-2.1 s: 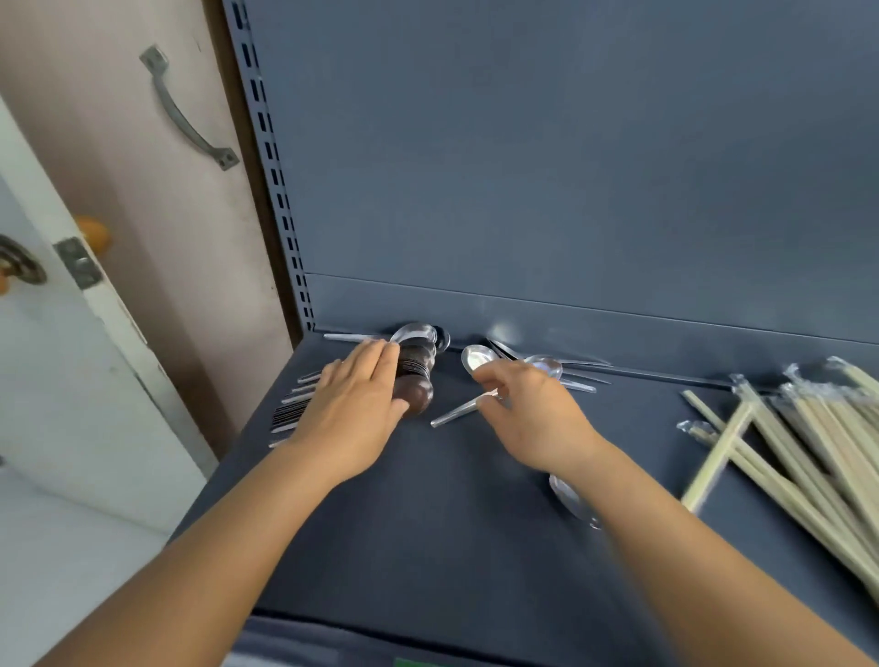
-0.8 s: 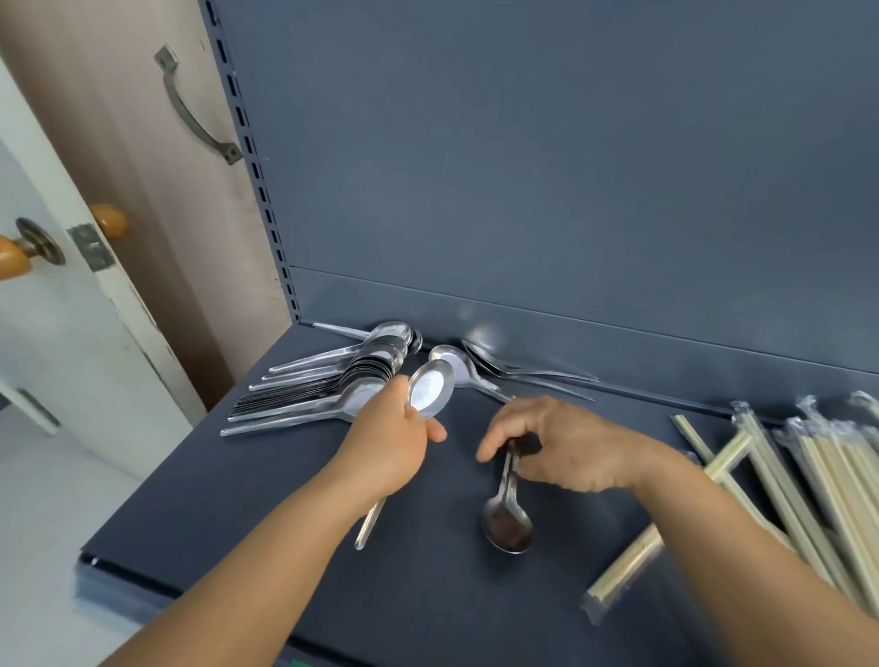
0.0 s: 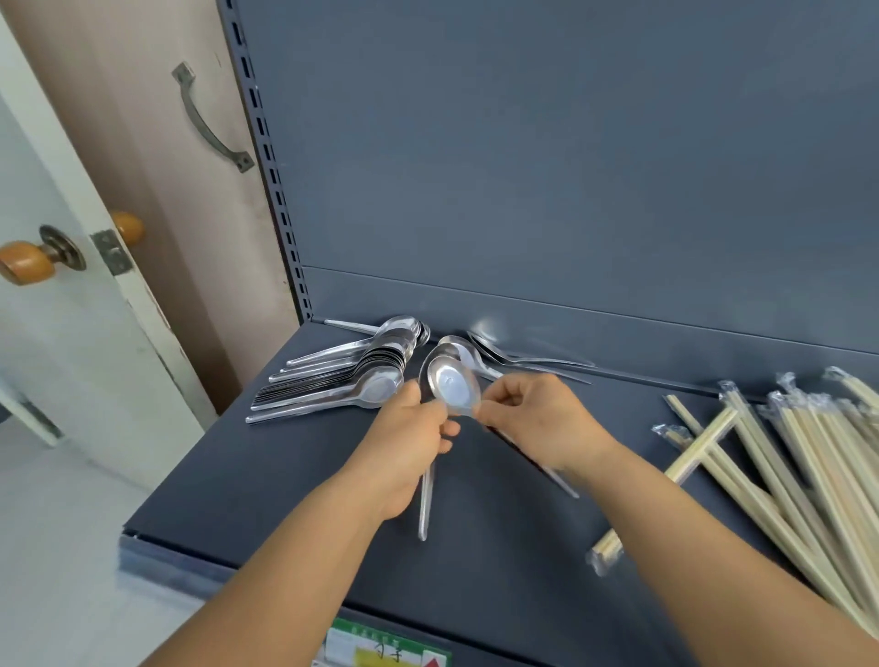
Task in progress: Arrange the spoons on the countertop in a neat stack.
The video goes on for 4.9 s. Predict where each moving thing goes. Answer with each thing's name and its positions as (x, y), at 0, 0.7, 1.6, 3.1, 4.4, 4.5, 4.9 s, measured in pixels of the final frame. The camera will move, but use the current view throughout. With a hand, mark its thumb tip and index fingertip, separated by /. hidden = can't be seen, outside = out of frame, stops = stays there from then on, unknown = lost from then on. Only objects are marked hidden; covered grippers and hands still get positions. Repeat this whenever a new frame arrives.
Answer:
metal spoon: (430, 443) (421, 438) (419, 445) (416, 431) hidden hidden hidden
metal spoon: (494, 421) (424, 429) (423, 438) (420, 424) hidden hidden hidden
metal spoon: (486, 369) (492, 374) (512, 423) (419, 428) hidden hidden hidden
metal spoon: (525, 359) (516, 359) (477, 368) (474, 375) hidden hidden hidden
left hand: (436, 408)/(452, 402) (419, 377)/(438, 392) (423, 407)/(434, 414) (422, 385)/(435, 397) (346, 386)/(339, 386) (344, 379)/(340, 381) (368, 346)/(367, 316)
right hand: (471, 407)/(482, 418) (521, 364)/(507, 355) (492, 378)/(507, 387) (495, 349)/(504, 362) (389, 382)/(398, 388) (391, 384)/(397, 388) (399, 377)/(406, 384)

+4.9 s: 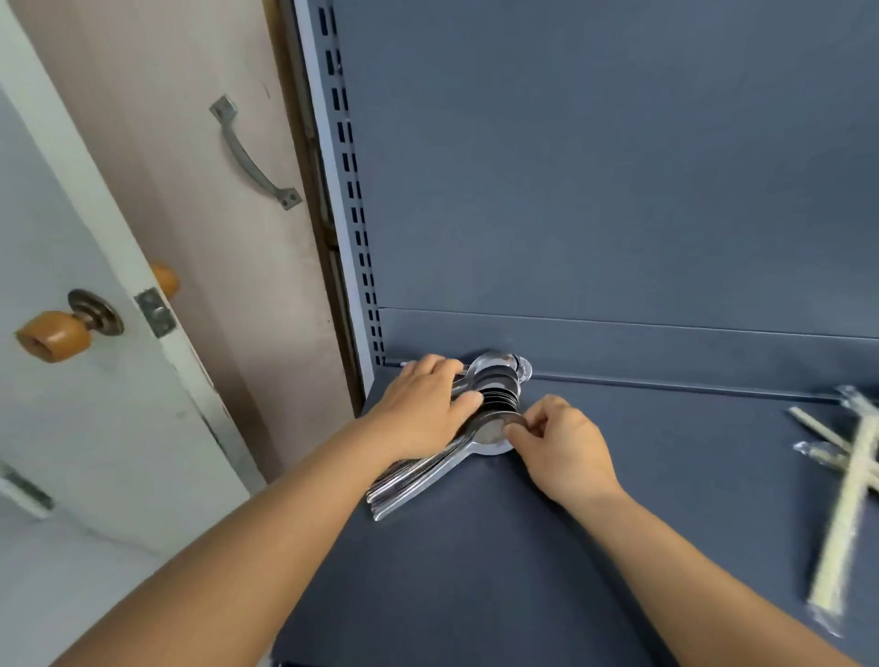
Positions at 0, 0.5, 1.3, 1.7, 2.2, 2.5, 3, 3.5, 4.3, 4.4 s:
stack of metal spoons: (453, 424) (456, 419) (459, 404) (459, 409) (459, 427) (521, 417) (518, 412) stops
left hand: (478, 391)/(460, 356) (483, 378)/(468, 383) (477, 413)/(489, 365) (476, 412)/(463, 353) (491, 417)/(489, 393) (545, 413)/(544, 389) (545, 407)/(540, 368) (534, 411)/(525, 364) (530, 428)/(527, 375) (532, 427)/(526, 374)
right hand: (515, 422)/(526, 429) (514, 413)/(528, 424) (519, 354)/(512, 371) (525, 366)/(513, 380) (521, 430)/(514, 383) (583, 418)/(576, 381) (581, 420)/(575, 371) (568, 416)/(574, 354) (558, 418)/(581, 362) (554, 417)/(580, 361)

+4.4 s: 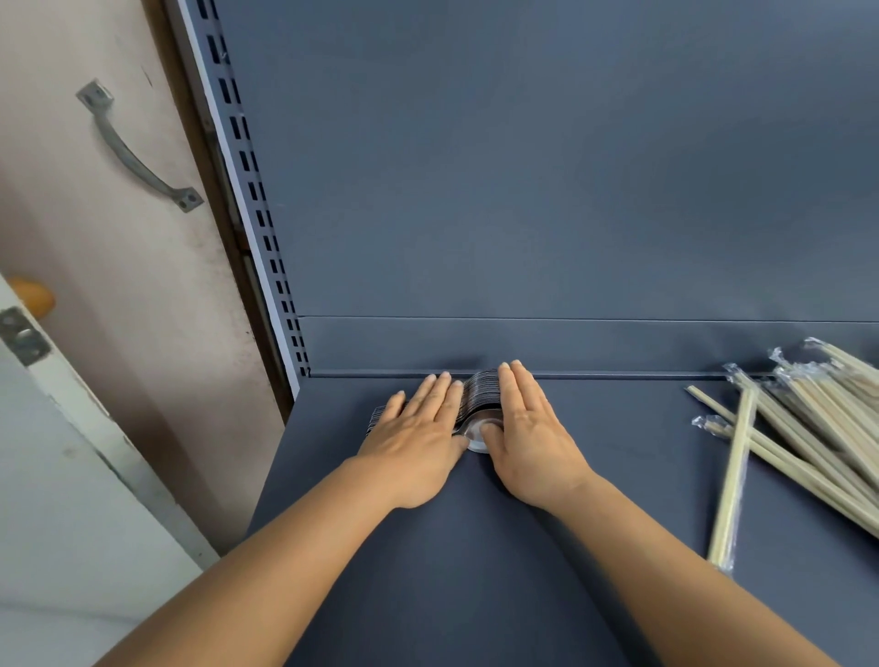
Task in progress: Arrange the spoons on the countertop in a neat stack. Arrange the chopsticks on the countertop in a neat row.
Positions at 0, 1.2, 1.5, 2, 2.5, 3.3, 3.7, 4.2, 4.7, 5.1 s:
bundle of wrapped chopsticks: hidden hidden hidden (794, 467) (777, 478) (789, 487) (766, 439) (865, 392) (835, 398) (719, 387)
left hand: (463, 428)/(455, 375) (662, 460)/(655, 408) (775, 474)/(743, 436) (766, 468)/(753, 452) (774, 460)/(748, 427) (760, 404)/(741, 409) (757, 365)/(762, 355) outside (845, 334)/outside (707, 387)/(729, 303)
right hand: (484, 416)/(506, 359) (660, 460)/(664, 402) (783, 466)/(762, 413) (851, 480)/(821, 458) (801, 469)/(788, 445) (809, 438)/(767, 425) (806, 458)/(792, 459) (807, 428)/(792, 375) (780, 426)/(770, 437) (727, 414)/(712, 405)

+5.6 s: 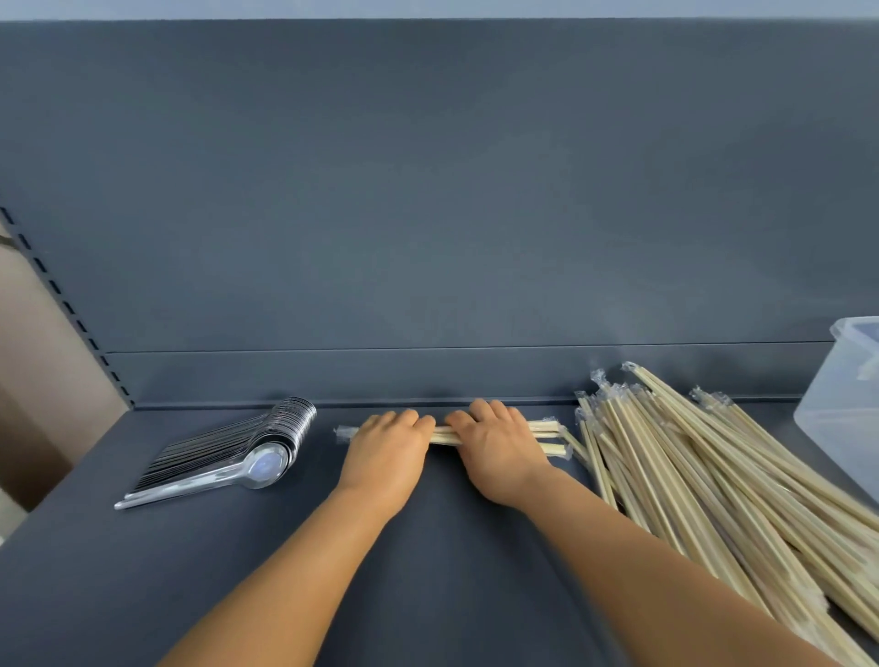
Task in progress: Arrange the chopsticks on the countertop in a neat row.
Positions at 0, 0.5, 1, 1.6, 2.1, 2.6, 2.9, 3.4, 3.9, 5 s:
bundle of wrapped chopsticks: hidden hidden hidden hidden hidden (663, 508) (700, 492) (673, 493) (645, 409) (455, 425)
left hand: (404, 433)/(427, 413) (441, 449)/(427, 404) (428, 440)/(423, 398) (408, 437)/(400, 401) (489, 451)/(477, 403) (634, 508)/(610, 452) (681, 496)/(654, 444) (671, 450)/(651, 458) (673, 347)/(660, 364) (444, 411)/(383, 320)
right hand: (465, 435)/(446, 411) (452, 446)/(454, 405) (463, 449)/(477, 402) (484, 442)/(505, 402) (506, 466)/(526, 404) (665, 508)/(671, 475) (730, 487)/(711, 461) (679, 478)/(671, 464) (629, 413)/(649, 393) (483, 455)/(482, 457)

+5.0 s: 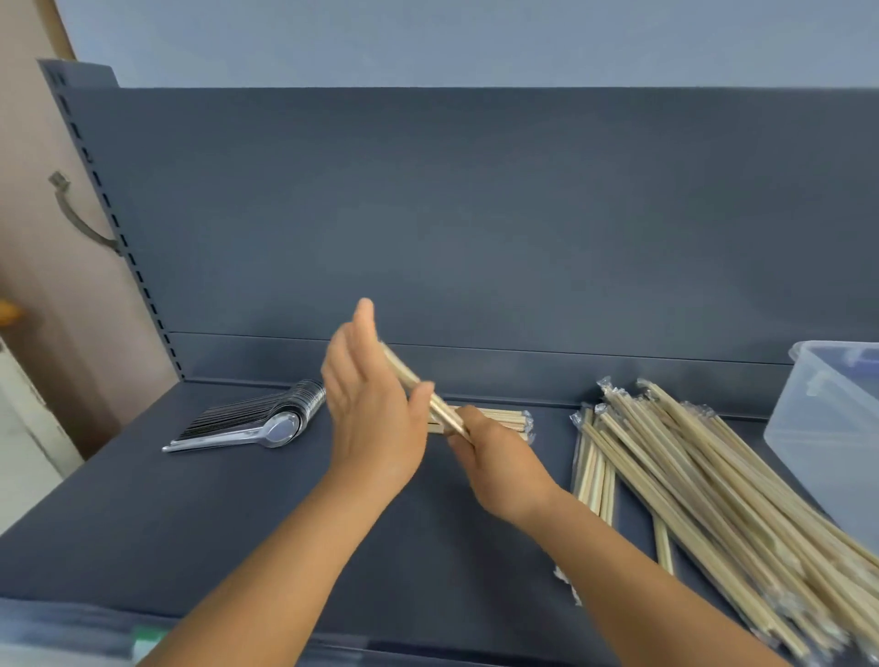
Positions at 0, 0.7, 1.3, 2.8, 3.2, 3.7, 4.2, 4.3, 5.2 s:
bundle of wrapped chopsticks: (433, 400) (436, 442) (434, 440) stops
bundle of wrapped chopsticks: hidden hidden hidden (615, 491) (594, 434) (525, 377) (488, 385) (476, 406) (429, 465)
left hand: (419, 383)/(374, 305) (401, 437)/(415, 416) (412, 450)/(407, 407) (585, 500)/(571, 477) (608, 444)/(611, 405) (508, 442)/(531, 382) (501, 369)/(519, 355) (492, 374)/(509, 362) (382, 456)/(423, 434)
right hand: (454, 428)/(454, 431) (453, 457)/(434, 427) (431, 466)/(453, 418) (648, 478)/(642, 475) (578, 394)/(562, 410) (478, 372)/(495, 380) (447, 425)/(464, 447) (443, 441)/(448, 451) (427, 473)/(430, 440)

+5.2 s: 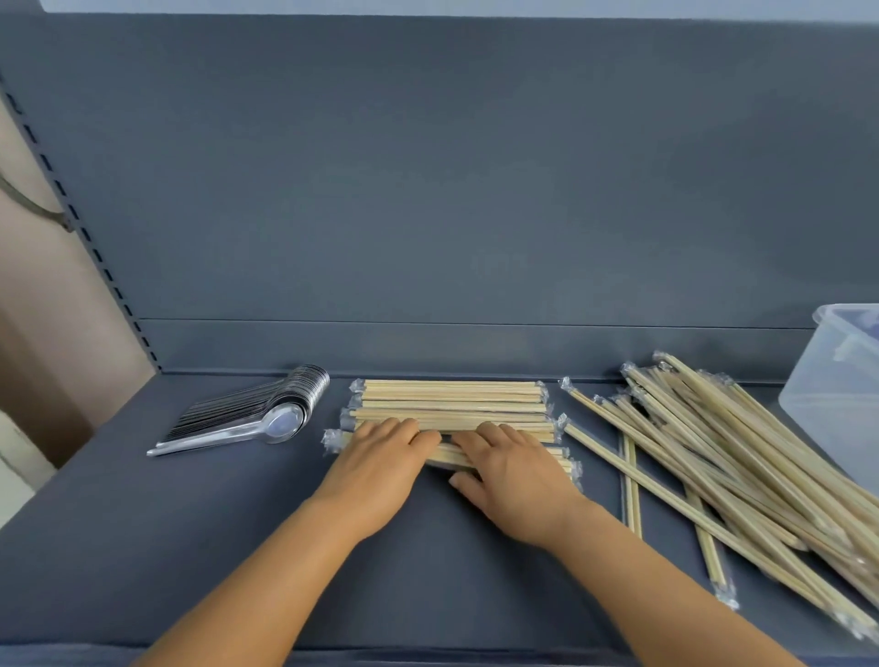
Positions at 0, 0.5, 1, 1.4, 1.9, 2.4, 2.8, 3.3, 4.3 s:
bundle of wrapped chopsticks: hidden hidden hidden hidden hidden (665, 472) (663, 488) (663, 445) (544, 400)
left hand: (400, 448)/(441, 421) (429, 457)/(430, 405) (409, 453)/(369, 412) (405, 450)/(390, 403) (511, 463)/(507, 407) (647, 490)/(632, 450) (645, 458)/(629, 437) (658, 390)/(645, 391) (578, 357)/(576, 324)
right hand: (451, 463)/(449, 427) (465, 462)/(453, 420) (507, 468)/(532, 419) (511, 460)/(532, 410) (558, 459)/(569, 406) (675, 482)/(681, 453) (659, 469)/(649, 457) (646, 425)/(639, 416) (491, 424)/(492, 438)

